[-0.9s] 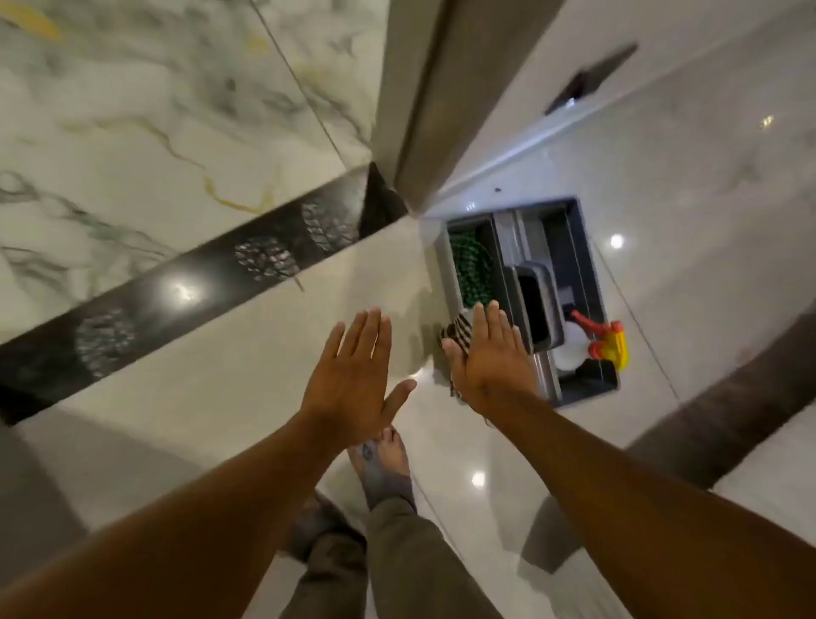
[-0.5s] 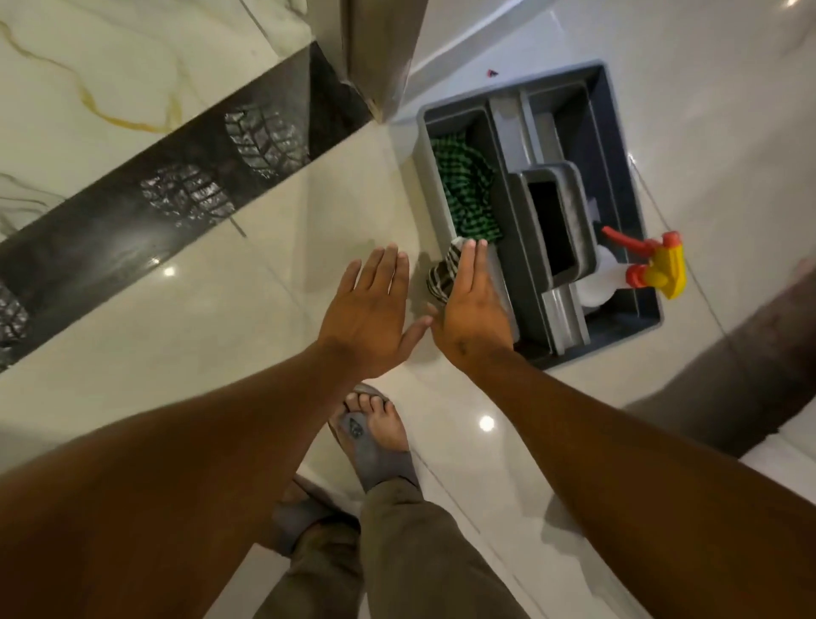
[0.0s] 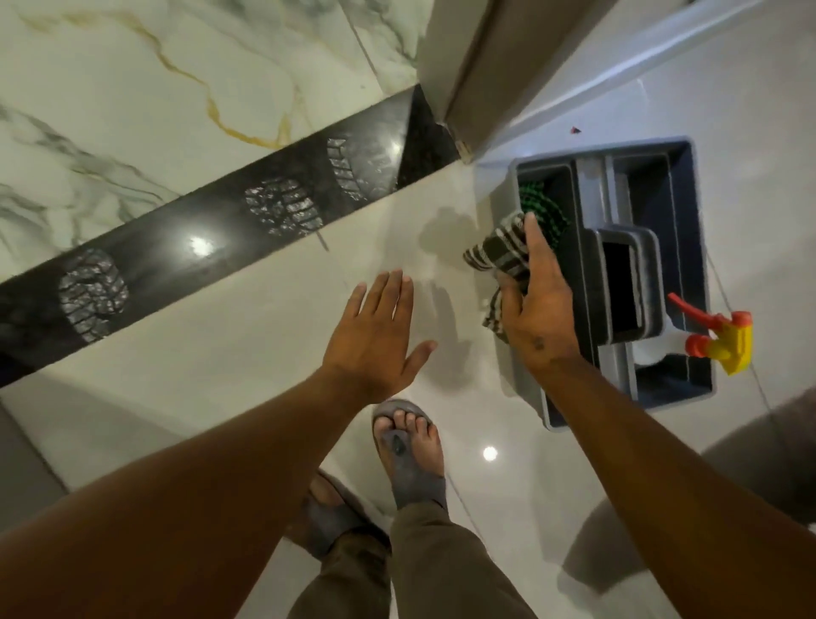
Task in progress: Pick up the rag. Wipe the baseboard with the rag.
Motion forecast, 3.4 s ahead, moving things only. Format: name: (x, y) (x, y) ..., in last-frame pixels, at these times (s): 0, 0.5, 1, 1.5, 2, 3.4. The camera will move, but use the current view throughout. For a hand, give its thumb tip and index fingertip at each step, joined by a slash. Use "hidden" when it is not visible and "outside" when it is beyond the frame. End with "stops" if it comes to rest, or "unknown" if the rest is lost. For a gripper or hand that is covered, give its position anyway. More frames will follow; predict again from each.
black and white checked rag: (502, 262) (389, 156) (353, 154) (363, 142) (342, 147) (332, 179)
left hand: (433, 336)/(405, 275) (335, 313)/(314, 263) (330, 326)/(311, 270) (330, 325)/(311, 271) (328, 326)/(311, 271) (243, 361)/(204, 320)
right hand: (500, 273)/(532, 215) (393, 132)/(407, 100) (311, 144)/(336, 109) (325, 132)/(348, 98) (309, 145)/(320, 112) (309, 152)/(350, 139)

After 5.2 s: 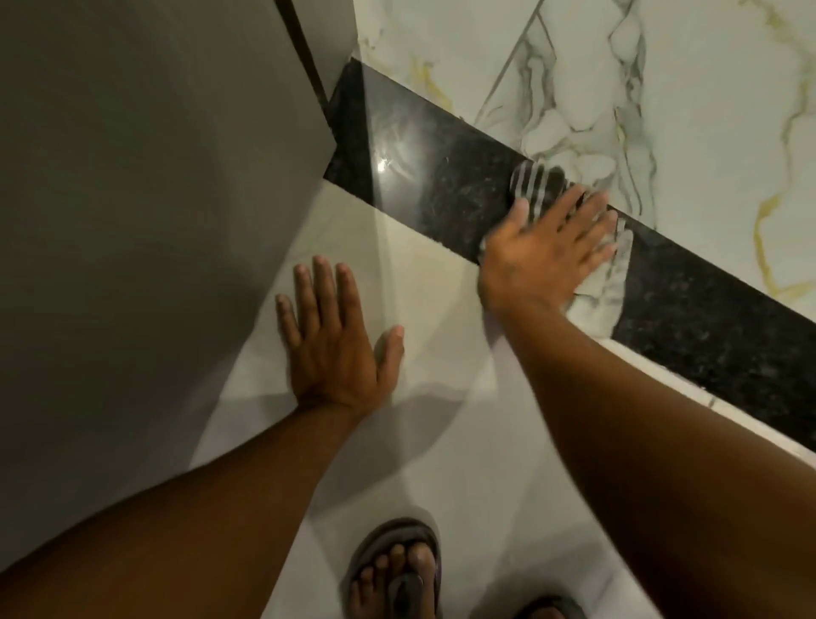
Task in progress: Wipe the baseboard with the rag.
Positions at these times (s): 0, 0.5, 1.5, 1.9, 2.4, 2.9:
black and white checked rag: (571, 245) (454, 185) (505, 221) (737, 317) outside outside
left hand: (388, 329)/(333, 269) (406, 347)/(374, 269) (401, 348)/(372, 271) (514, 400)/(508, 318) (679, 486)/(700, 408) outside
right hand: (527, 206)/(588, 195) (387, 204)/(394, 144) (439, 254)/(443, 195) (692, 299)/(729, 266) outside outside

